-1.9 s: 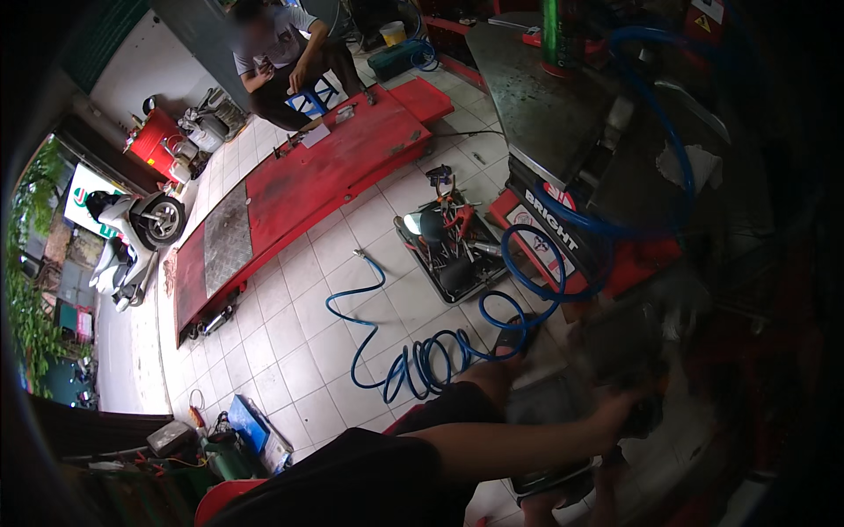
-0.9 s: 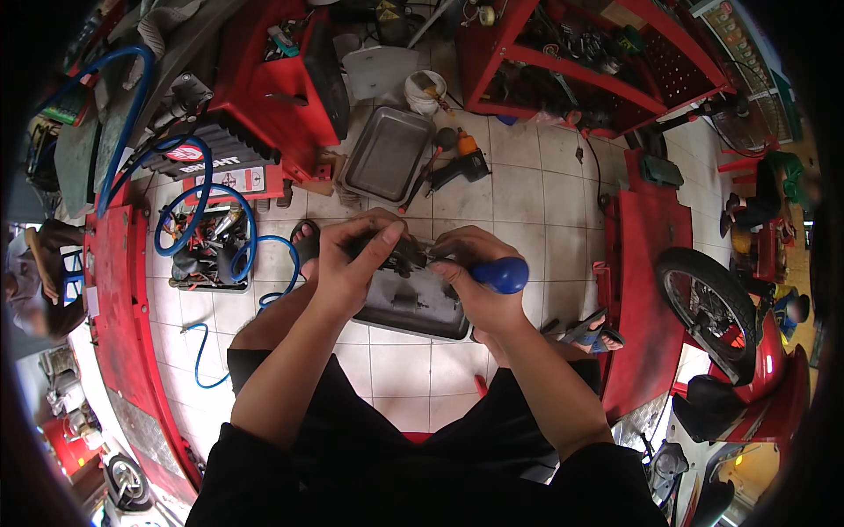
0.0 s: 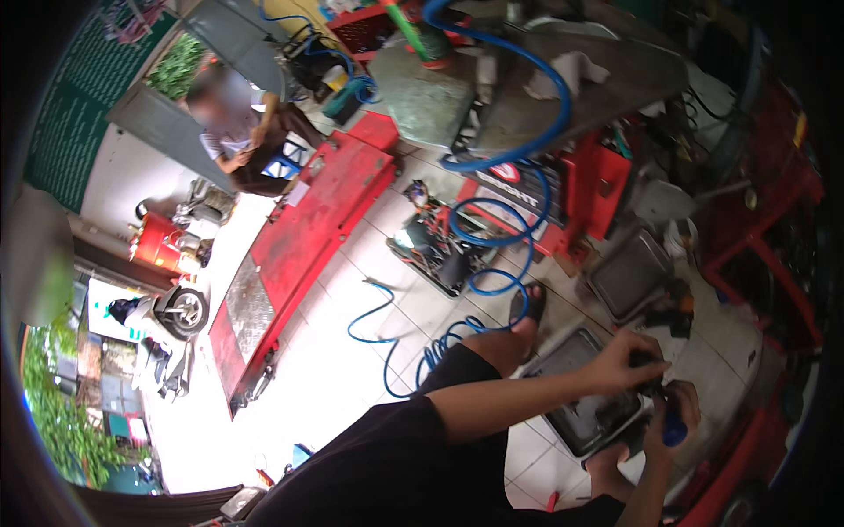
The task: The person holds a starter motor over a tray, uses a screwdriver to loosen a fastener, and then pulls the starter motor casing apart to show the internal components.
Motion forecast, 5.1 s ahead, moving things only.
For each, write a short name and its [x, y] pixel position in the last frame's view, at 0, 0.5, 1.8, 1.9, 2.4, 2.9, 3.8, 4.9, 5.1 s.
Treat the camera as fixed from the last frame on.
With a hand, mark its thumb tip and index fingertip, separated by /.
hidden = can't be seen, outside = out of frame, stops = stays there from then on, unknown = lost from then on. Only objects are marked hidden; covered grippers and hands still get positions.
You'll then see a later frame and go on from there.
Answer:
long blue-handled screwdriver: [670, 419] [651, 422] [656, 416] [659, 415] [662, 413] [664, 410] [666, 410] [670, 413] [673, 406]
left hand: [661, 370]/[657, 369] [654, 374]/[646, 381] [643, 352]/[644, 355] [649, 360]/[647, 361] [657, 362]/[650, 371] stops
right hand: [660, 397]/[668, 391] [648, 400]/[653, 397] [644, 390]/[656, 382] [649, 393]/[659, 389] [656, 388]/[662, 387] [657, 393]/[663, 389] [659, 390]/[663, 388] stops

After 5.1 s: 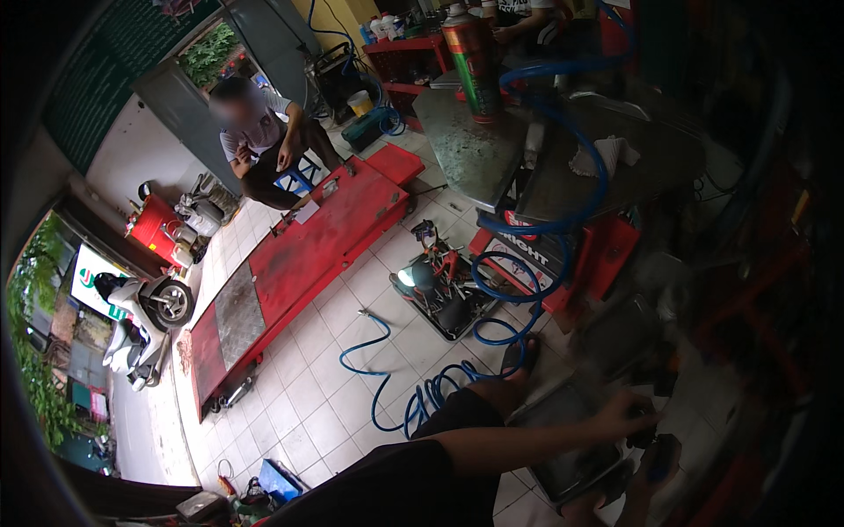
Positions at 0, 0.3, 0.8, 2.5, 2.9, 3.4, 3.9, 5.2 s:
dark metal starter motor: [641, 428] [640, 425] [640, 422] [613, 390] [608, 396] [612, 401] [616, 396] [611, 421]
long blue-handled screwdriver: [661, 457] [658, 457] [657, 457] [684, 441] [689, 456] [690, 456] [679, 453] [692, 464]
left hand: [656, 417]/[645, 427] [658, 416]/[652, 422] [654, 416]/[651, 416] [620, 367]/[623, 373] [618, 376]/[616, 373] [625, 381]/[620, 378] [627, 392]/[615, 376] [625, 409]/[624, 397]
right hand: [656, 442]/[652, 444] [655, 441]/[652, 443] [652, 440]/[653, 439] [701, 450]/[704, 433] [711, 481]/[710, 455] [710, 480]/[712, 456] [702, 474]/[698, 454] [671, 455]/[674, 449]

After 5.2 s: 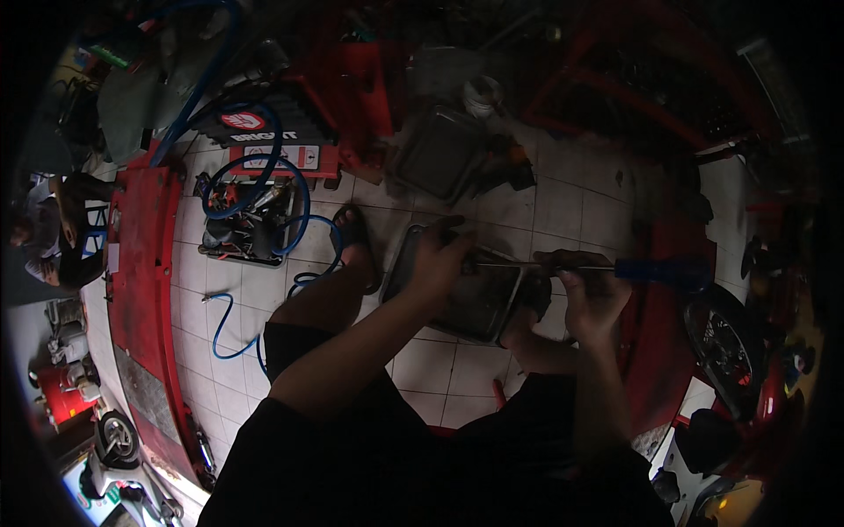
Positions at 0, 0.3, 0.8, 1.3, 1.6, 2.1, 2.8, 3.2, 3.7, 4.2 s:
dark metal starter motor: [463, 253] [462, 254] [449, 237] [468, 233] [474, 233] [476, 233] [477, 214] [393, 199] [382, 190] [427, 209]
long blue-handled screwdriver: [600, 269] [594, 289] [587, 286] [590, 229] [614, 242] [599, 190] [560, 206] [464, 265] [425, 267] [418, 249]
left hand: [469, 234]/[464, 219] [468, 227]/[462, 216] [457, 221]/[449, 204] [462, 202]/[467, 204] [468, 205]/[469, 208] [469, 200]/[472, 207] [458, 184]/[466, 190] [378, 169]/[391, 173] [358, 168]/[376, 173] [401, 184]/[416, 188]
right hand: [562, 268]/[561, 259] [547, 279]/[541, 273] [537, 270]/[538, 263] [611, 238]/[601, 224] [588, 219]/[576, 211] [584, 214]/[574, 206] [544, 215]/[539, 221] [468, 272]/[475, 273] [421, 271]/[427, 268] [430, 269]/[436, 265]

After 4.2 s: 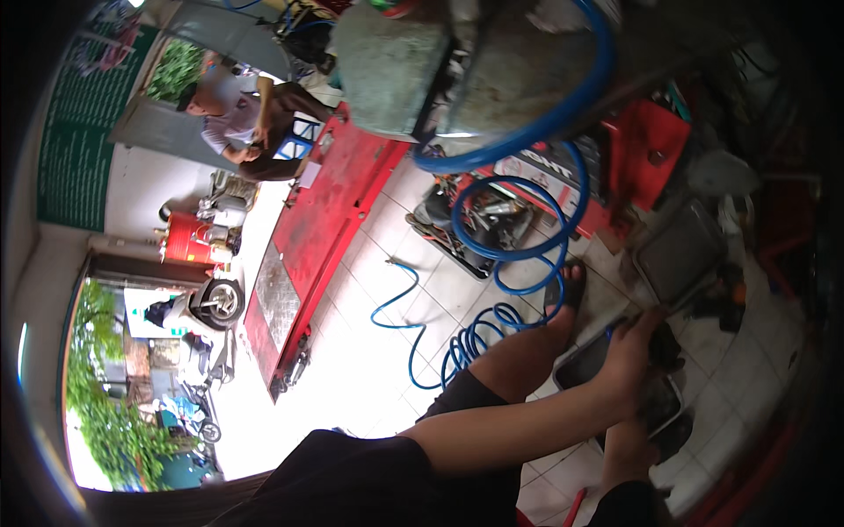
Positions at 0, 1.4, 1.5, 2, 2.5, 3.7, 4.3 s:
dark metal starter motor: [663, 348] [680, 339] [673, 354] [666, 395] [676, 381] [688, 389] [681, 407]
long blue-handled screwdriver: [612, 337] [737, 402] [740, 410] [691, 421] [698, 409] [706, 410] [705, 399]
left hand: [657, 311]/[663, 315] [679, 308]/[686, 309] [673, 319]/[681, 332] [675, 373]/[686, 355] [686, 383]/[690, 354] [691, 375]/[696, 342] [693, 390]/[695, 356]
right hand: [612, 363]/[618, 361] [707, 408]/[709, 402] [706, 410]/[710, 403] [687, 417]/[697, 411] [684, 410]/[695, 405] [701, 406]/[711, 399] [699, 405]/[708, 408]

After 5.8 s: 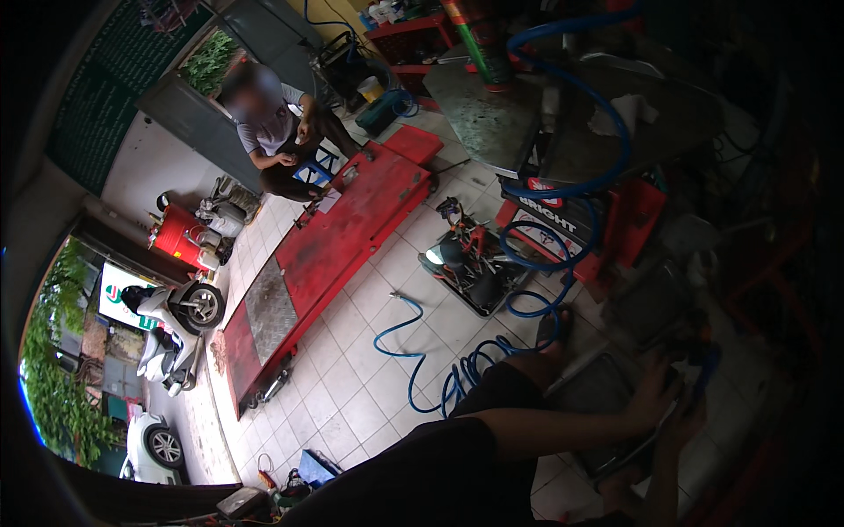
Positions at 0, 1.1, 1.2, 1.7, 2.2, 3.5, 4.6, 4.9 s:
dark metal starter motor: [670, 385] [674, 378] [673, 381] [676, 373] [666, 388] [673, 380] [654, 375] [652, 386]
long blue-handled screwdriver: [699, 385] [692, 387] [691, 395] [696, 382] [682, 394] [672, 414] [745, 406] [751, 423]
left hand: [676, 376]/[678, 354] [678, 378]/[683, 361] [676, 376]/[679, 360] [677, 376]/[682, 355] [677, 391]/[681, 358] [683, 383]/[684, 358] [660, 355]/[664, 356] [659, 365]/[662, 371]
right hand: [688, 387]/[692, 384] [685, 387]/[694, 385] [685, 392]/[694, 387] [687, 390]/[688, 391] [683, 397]/[686, 397] [688, 386]/[688, 392] [744, 405]/[735, 395] [747, 416]/[750, 410]

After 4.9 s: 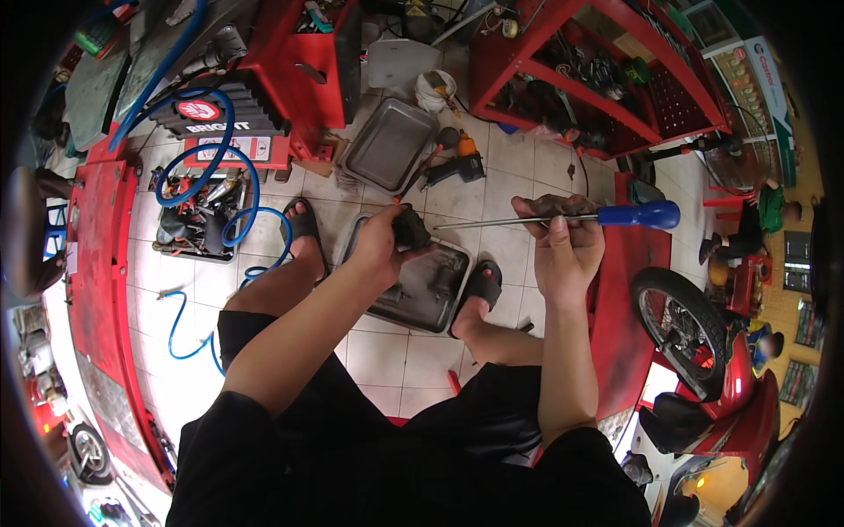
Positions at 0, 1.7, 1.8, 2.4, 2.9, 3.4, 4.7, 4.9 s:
dark metal starter motor: [410, 231] [430, 219] [420, 223] [426, 217] [435, 234] [430, 229] [416, 233] [424, 231]
long blue-handled screwdriver: [574, 219] [551, 235] [538, 233] [553, 217] [545, 215] [546, 213] [563, 238] [576, 257]
left hand: [403, 206]/[413, 209] [422, 203]/[410, 195] [420, 204]/[417, 198] [428, 198]/[419, 187] [435, 216]/[432, 208] [433, 208]/[434, 202] [412, 208]/[420, 202] [417, 209]/[423, 201]
right hand: [560, 214]/[561, 205] [543, 229]/[543, 211] [532, 231]/[536, 209] [519, 207]/[511, 195] [524, 215]/[522, 184] [534, 204]/[519, 185] [490, 235]/[483, 226] [498, 236]/[492, 232]

